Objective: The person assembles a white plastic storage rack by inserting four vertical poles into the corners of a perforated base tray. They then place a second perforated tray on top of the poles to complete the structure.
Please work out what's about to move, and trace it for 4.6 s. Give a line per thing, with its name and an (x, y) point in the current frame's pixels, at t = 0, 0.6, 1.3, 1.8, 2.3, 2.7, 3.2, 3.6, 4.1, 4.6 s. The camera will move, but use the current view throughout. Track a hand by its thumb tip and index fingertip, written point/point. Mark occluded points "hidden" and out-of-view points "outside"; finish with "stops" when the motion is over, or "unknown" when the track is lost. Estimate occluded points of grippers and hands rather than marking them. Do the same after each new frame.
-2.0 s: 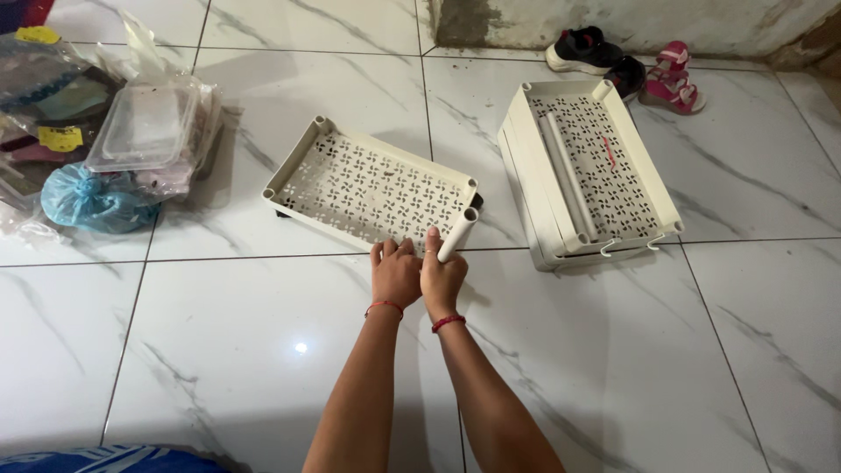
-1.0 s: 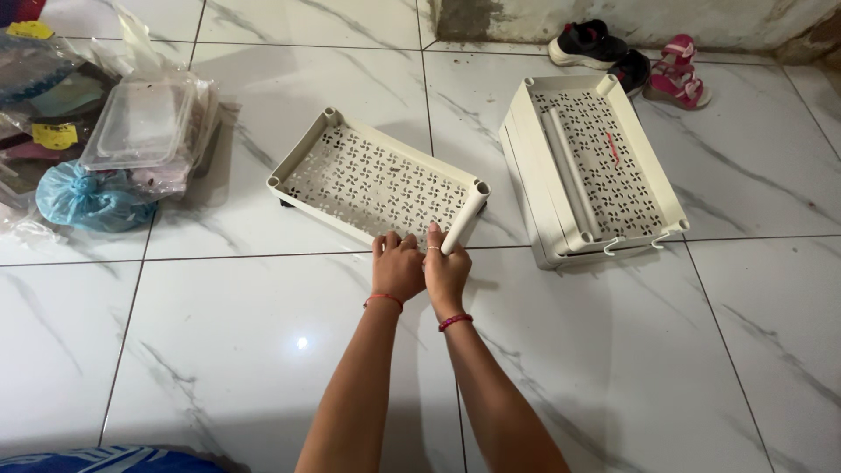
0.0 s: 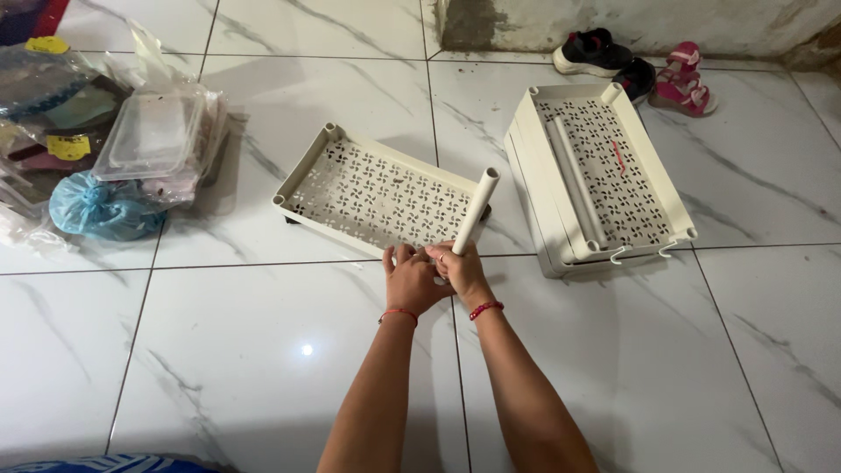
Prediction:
white perforated base tray with wheels: (380, 198) (374, 188) (370, 181) (369, 184) (379, 193) (380, 193) (382, 193) stops
white plastic pole: (469, 226) (461, 223) (455, 169) (444, 173) (490, 162) (571, 145) (578, 165) (568, 165) (579, 181) (579, 181)
left hand: (456, 292)/(439, 280) (428, 259)/(427, 260) (432, 264)/(425, 258) (443, 270)/(437, 252) (455, 274)/(455, 251) (458, 272)/(456, 252) (460, 272)/(458, 252) (461, 271)/(460, 251) (457, 271)/(461, 254) (414, 248)/(405, 224)
right hand: (432, 249)/(433, 262) (441, 222)/(435, 239) (429, 210)/(425, 229) (436, 219)/(441, 228) (487, 202)/(495, 207) (573, 197)/(587, 190) (582, 206)/(590, 194) (587, 208)/(593, 191) (512, 197)/(518, 183) (465, 237)/(482, 224)

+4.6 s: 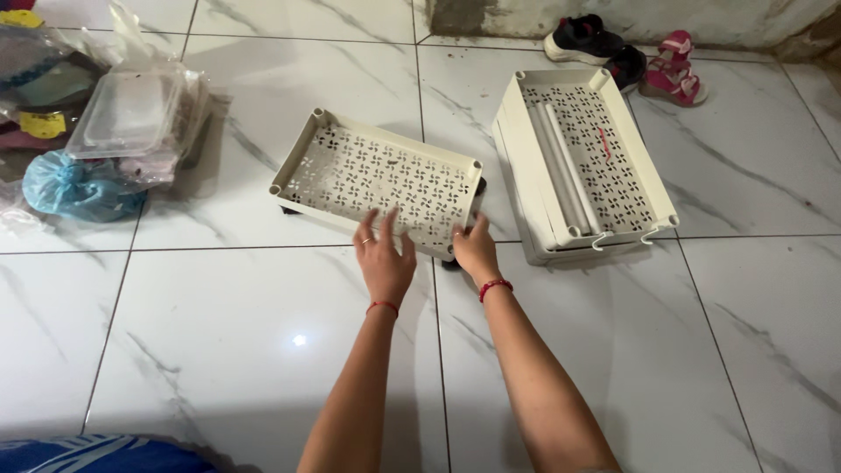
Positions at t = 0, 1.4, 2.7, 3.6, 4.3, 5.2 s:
white perforated base tray with wheels: (380, 183) (337, 188) (352, 168) (377, 161) (420, 154) (403, 180)
left hand: (404, 236)/(395, 212) (365, 251)/(363, 243) (352, 250)/(356, 241) (359, 250)/(365, 241) (368, 248)/(373, 240) (386, 235)/(369, 226)
right hand: (457, 227)/(475, 214) (410, 233)/(414, 220) (426, 213)/(421, 191) (453, 212)/(455, 193) (474, 205)/(479, 200) (434, 237)/(428, 243)

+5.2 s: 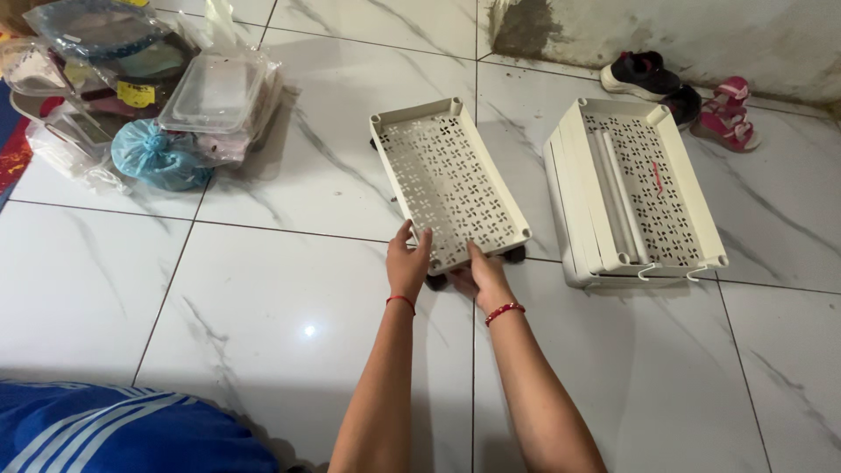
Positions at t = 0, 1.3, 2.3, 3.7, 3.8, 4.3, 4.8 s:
left hand: (427, 233)/(409, 223) (449, 234)/(442, 200) (486, 241)/(478, 211) (615, 264)/(621, 241) (619, 271)/(618, 248) (592, 267)/(599, 242) (519, 268)/(507, 231)
right hand: (471, 242)/(463, 247) (441, 233)/(455, 235) (469, 239)/(492, 241) (633, 241)/(641, 243) (638, 243)/(648, 238) (618, 233)/(633, 230) (627, 234)/(631, 235)

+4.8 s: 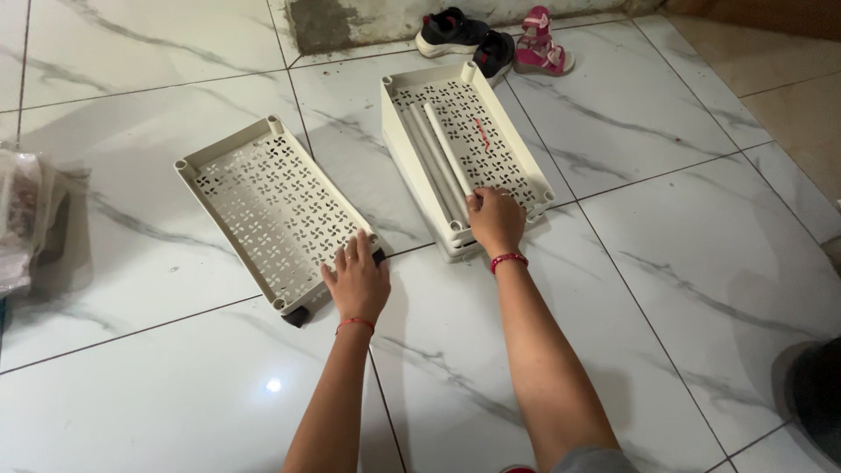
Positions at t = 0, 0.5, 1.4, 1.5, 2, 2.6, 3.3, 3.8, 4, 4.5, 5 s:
white plastic pole: (451, 155) (447, 152) (451, 115) (441, 105) (435, 121) (414, 169) (386, 191) (381, 200) (387, 202) (399, 217) (385, 218)
left hand: (384, 266)/(359, 234) (381, 277)/(366, 253) (383, 287)/(370, 258) (383, 289)/(370, 259) (381, 287)/(370, 260) (379, 288)/(369, 262) (380, 283)/(367, 262) (379, 260)/(371, 257) (380, 260)/(371, 256) (380, 261)/(373, 254) (387, 257)/(373, 253)
right hand: (471, 196)/(477, 196) (470, 198)/(477, 195) (454, 170)/(453, 167) (445, 160)/(438, 157) (409, 182)/(411, 167) (385, 217)/(392, 209) (369, 238)/(380, 227) (368, 243)/(376, 231) (367, 243)/(378, 233) (372, 251)/(376, 238) (370, 181)/(378, 171)

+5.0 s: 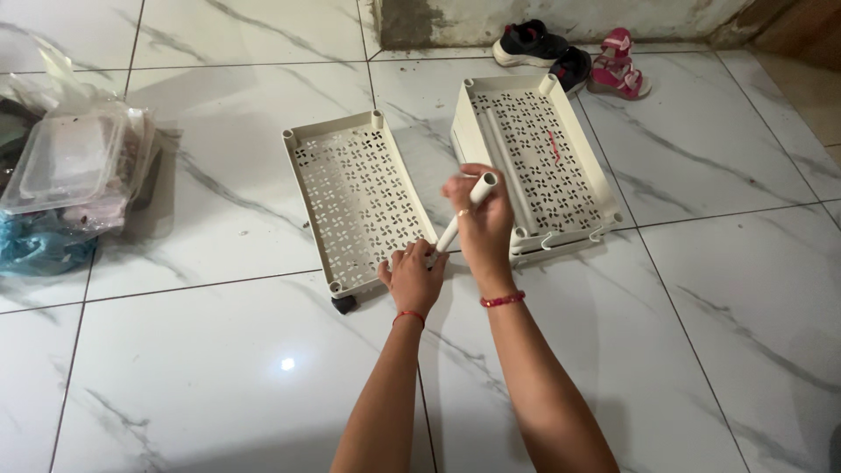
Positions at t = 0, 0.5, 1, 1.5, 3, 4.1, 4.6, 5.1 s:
left hand: (445, 258)/(432, 253) (443, 258)/(432, 254) (447, 257)/(431, 253) (483, 190)/(465, 204) (484, 188)/(476, 207) (431, 265)/(431, 251) (429, 260)/(432, 244) (432, 256)/(434, 246)
right hand: (456, 182)/(462, 174) (447, 159)/(444, 195) (447, 158)/(449, 193) (539, 113)/(482, 123) (444, 81)/(444, 46) (432, 108)/(427, 120) (440, 197)/(437, 226) (438, 201)/(437, 228)

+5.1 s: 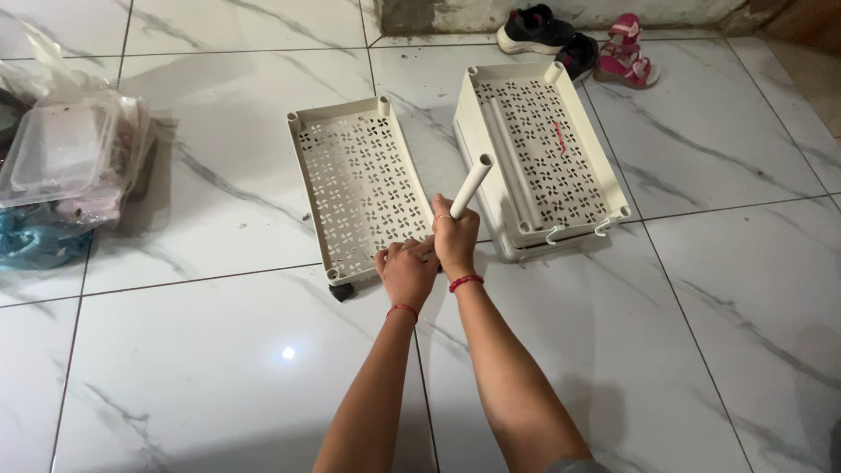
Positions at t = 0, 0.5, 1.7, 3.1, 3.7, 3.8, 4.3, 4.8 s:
white perforated base tray with wheels: (361, 189) (362, 191) (358, 199) (358, 199) (362, 197) (362, 196) (345, 191) (340, 196)
white plastic pole: (459, 206) (459, 205) (460, 205) (455, 208) (458, 209) (458, 206) (461, 155) (461, 155)
left hand: (434, 253)/(436, 243) (440, 250)/(436, 244) (487, 181)/(481, 191) (449, 239)/(439, 230) (363, 281)/(345, 282) (367, 279)/(346, 281) (397, 264)/(379, 270) (412, 260)/(394, 267)
right hand: (440, 197)/(438, 225) (432, 208)/(446, 230) (445, 69)/(436, 39) (430, 115)/(430, 130) (442, 169)/(455, 167) (434, 190)/(456, 181) (449, 209)/(465, 192) (502, 198)/(518, 184)

